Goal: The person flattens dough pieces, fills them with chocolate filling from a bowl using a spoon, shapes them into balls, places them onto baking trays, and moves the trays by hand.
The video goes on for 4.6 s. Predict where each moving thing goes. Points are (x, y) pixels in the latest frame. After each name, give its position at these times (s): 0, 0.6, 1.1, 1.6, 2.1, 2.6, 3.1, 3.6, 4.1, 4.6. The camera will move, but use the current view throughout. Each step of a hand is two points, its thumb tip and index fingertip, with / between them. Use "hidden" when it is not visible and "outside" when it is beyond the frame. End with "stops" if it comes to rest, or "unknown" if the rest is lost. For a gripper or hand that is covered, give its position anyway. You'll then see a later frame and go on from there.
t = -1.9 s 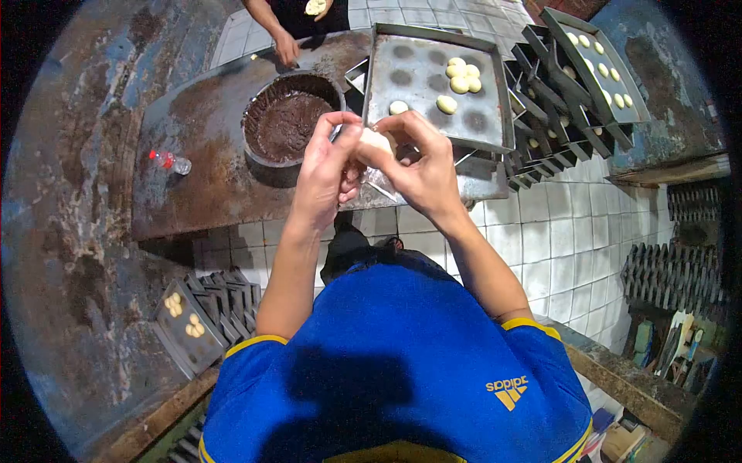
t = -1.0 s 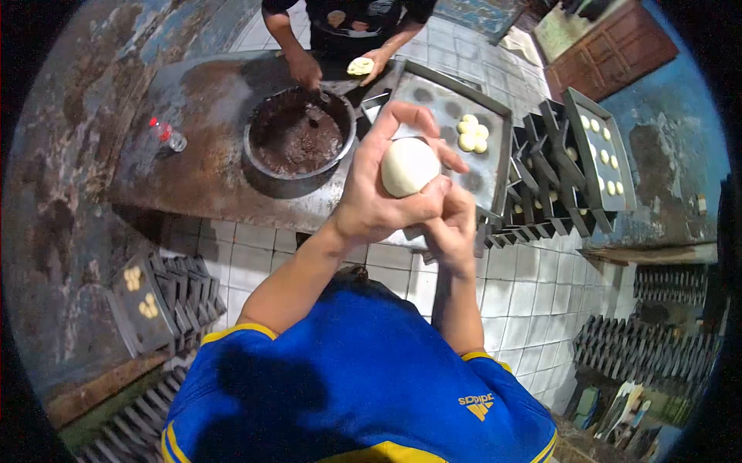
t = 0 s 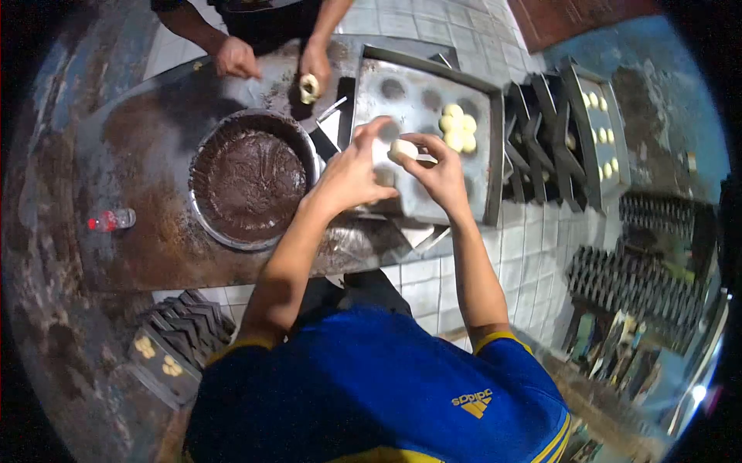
pale dough ball: (403, 150) (385, 126) stops
pale dough ball: (436, 171) (436, 171) (436, 171) (437, 174) (321, 202) (275, 251) (175, 261) (167, 270) (173, 246) (181, 241)
metal spoon: (345, 250) (345, 250) (345, 250) (345, 250) (345, 250) (345, 250) (287, 254) (271, 140) (259, 198) (193, 237)
left hand: (395, 188)/(384, 121) (317, 252)/(277, 227) (351, 238)/(322, 209) (410, 181)/(399, 167) (262, 173)/(312, 169) (285, 273)/(276, 237) (182, 270)/(175, 257) (176, 276)/(167, 263) (185, 256)/(181, 245) (185, 252)/(177, 238)
right hand: (400, 159)/(404, 140) (409, 90)/(395, 87) (426, 139)/(421, 125) (447, 182)/(444, 174) (320, 178)/(319, 181) (276, 225)/(283, 218) (291, 260)/(293, 250) (270, 142)/(266, 136) (260, 203)/(259, 197) (222, 270)/(185, 250)

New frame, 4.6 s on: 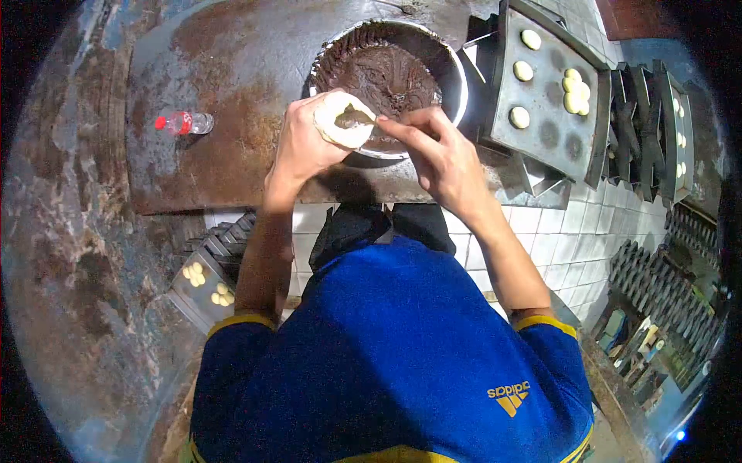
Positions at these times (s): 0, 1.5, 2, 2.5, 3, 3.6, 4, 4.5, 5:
pale dough ball: (344, 120) (429, 157) (495, 122) (642, 162) (661, 181) (596, 141) (555, 135) stops
pale dough ball: (572, 103) (572, 103) (572, 103) (572, 103) (572, 103) (572, 103) (572, 103) (571, 101) (581, 133)
metal spoon: (363, 118) hidden (451, 177) stops
left hand: (362, 130)/(356, 110) (425, 147)/(436, 138) (509, 113)/(489, 87) (666, 185)/(668, 157) (678, 200)/(684, 165) (592, 157)/(591, 119) (544, 181)/(546, 142) (536, 185)/(545, 147) (591, 113)/(590, 126)
right hand: (419, 158)/(385, 121) (414, 182)/(421, 103) (519, 140)/(503, 115) (639, 173)/(625, 140) (655, 184)/(654, 159) (599, 148)/(595, 133) (551, 143)/(551, 112) (577, 106)/(575, 96) (588, 149)/(585, 132)

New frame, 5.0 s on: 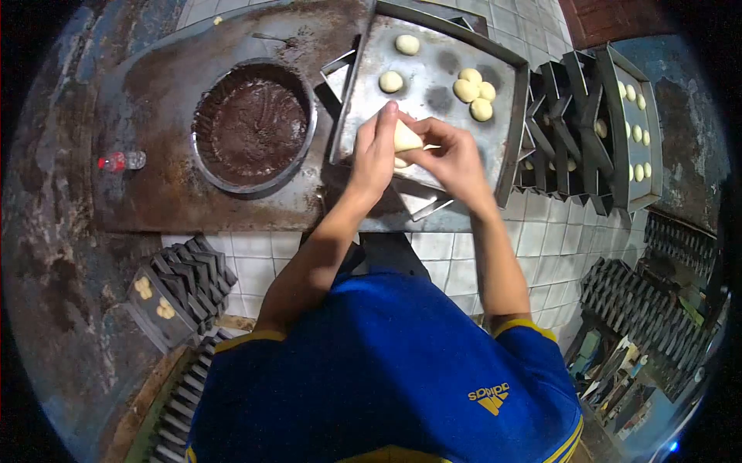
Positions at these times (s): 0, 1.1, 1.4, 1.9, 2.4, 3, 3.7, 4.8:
pale dough ball: (405, 137) (222, 189) (188, 196) (170, 198) (170, 203) (179, 197) (180, 173) (171, 190)
metal spoon: (321, 206) (321, 206) (307, 209) (279, 146) (267, 168) (225, 184) (261, 196) hidden
left hand: (389, 105)/(411, 124) (232, 201)/(232, 183) (193, 205)/(189, 195) (176, 206)/(173, 197) (177, 209)/(172, 197) (188, 199)/(180, 193) (193, 166)/(194, 169) (182, 195)/(195, 180)
right hand: (404, 155)/(404, 133) (301, 196)/(322, 195) (310, 213)/(318, 206) (277, 151)/(285, 152) (272, 155)/(270, 157) (227, 178)/(224, 181) (263, 212)/(257, 195) (165, 206)/(181, 170)

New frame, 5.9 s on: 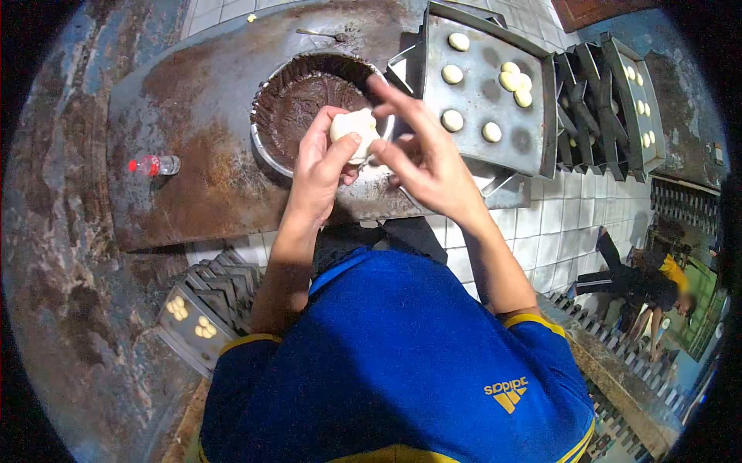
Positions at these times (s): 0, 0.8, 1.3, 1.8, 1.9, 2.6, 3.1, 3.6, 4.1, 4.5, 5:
pale dough ball: (354, 133) (545, 123) (535, 122) (541, 142) (531, 145) (522, 141) stops
pale dough ball: (523, 97) (523, 97) (523, 97) (523, 97) (523, 97) (521, 96) (505, 124) (434, 112) (381, 160) (291, 180) (268, 188)
metal spoon: (408, 197) (408, 197) (408, 197) (408, 197) (408, 197) (408, 197) (408, 197) (408, 197) (406, 201) (404, 205) (389, 131)
left hand: (358, 134)/(352, 119) (602, 139)/(596, 112) (571, 123)/(567, 94) (545, 154)/(538, 117) (520, 152)/(510, 116) (510, 153)/(508, 135) (502, 99)/(514, 109) (413, 72)/(434, 90) (395, 163)/(387, 131) (299, 191)/(283, 174) (275, 186)/(269, 177)
right hand: (378, 144)/(374, 94) (569, 124)/(563, 105) (580, 154)/(571, 136) (553, 145)/(550, 131) (541, 147)/(539, 134) (531, 105)/(531, 90) (522, 130)/(516, 117) (444, 77)/(436, 86) (389, 118)/(381, 124) (406, 196)/(408, 187) (369, 132)/(369, 132)

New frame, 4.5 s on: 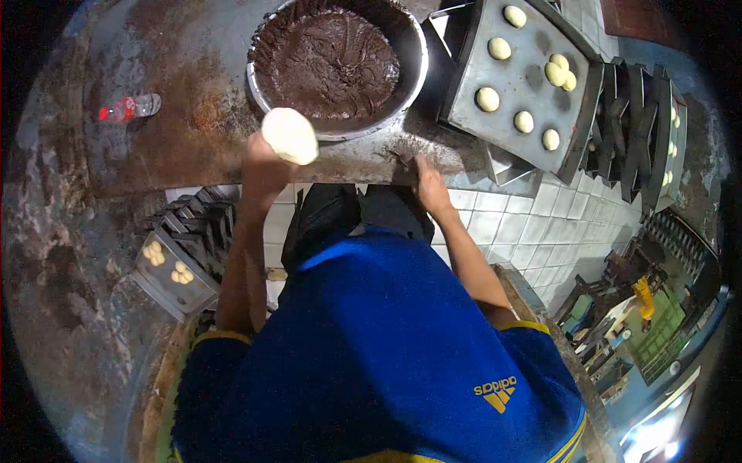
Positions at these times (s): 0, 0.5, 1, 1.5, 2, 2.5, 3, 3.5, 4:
pale dough ball: (290, 135) (257, 144) (242, 150) (266, 147) (292, 131) (353, 135) (390, 153) (399, 151) (389, 88)
metal spoon: (402, 161) (385, 82) (377, 92) (338, 123) (318, 131) (421, 163) hidden hidden hidden
left hand: (299, 153)/(282, 131) (271, 146)/(264, 133) (259, 157)/(251, 141) (279, 149)/(266, 134) (309, 138)/(296, 118) (369, 149)/(364, 128) (398, 191)/(413, 149) (389, 125)/(399, 101) (400, 92)/(402, 64)
right hand: (418, 168)/(422, 158) (392, 91)/(391, 90) (395, 84)/(386, 83) (360, 118)/(338, 118) (367, 168)/(330, 142) (414, 173)/(426, 142) (405, 173)/(408, 142) (395, 198)/(420, 101) (473, 135)/(520, 53)

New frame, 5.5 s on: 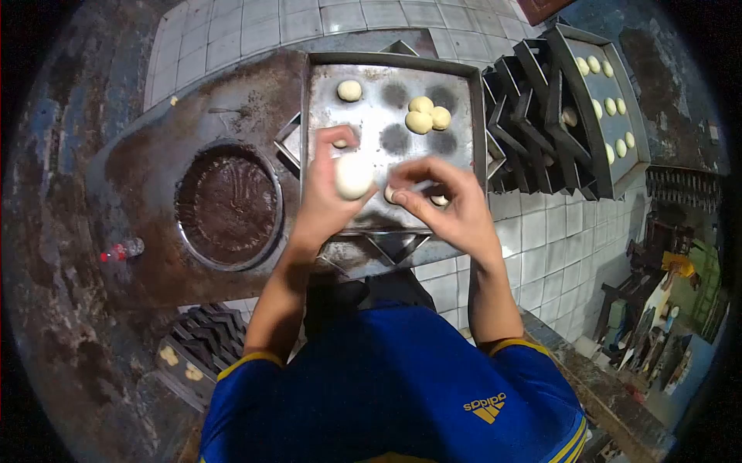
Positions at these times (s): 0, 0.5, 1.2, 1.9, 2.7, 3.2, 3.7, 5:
pale dough ball: (354, 175) (388, 146) stops
pale dough ball: (439, 117) (439, 117) (438, 119) (441, 154) (265, 216) (262, 255) (201, 280) (205, 282)
metal spoon: (333, 265) (333, 265) (333, 265) (333, 265) (333, 265) (333, 265) (270, 270) (255, 221)
left hand: (376, 178)/(350, 137) (392, 163)/(366, 119) (405, 161)/(399, 130) (425, 121)/(424, 111) (203, 212)/(215, 221) (246, 287)/(228, 260) (195, 291)/(186, 280) (194, 297)/(181, 285)
right hand: (393, 207)/(390, 182) (389, 148)/(385, 132) (433, 110)/(437, 91) (452, 163)/(446, 146) (201, 201)/(213, 217) (225, 255)/(244, 248) (281, 272)/(274, 263) (265, 225)/(265, 219)

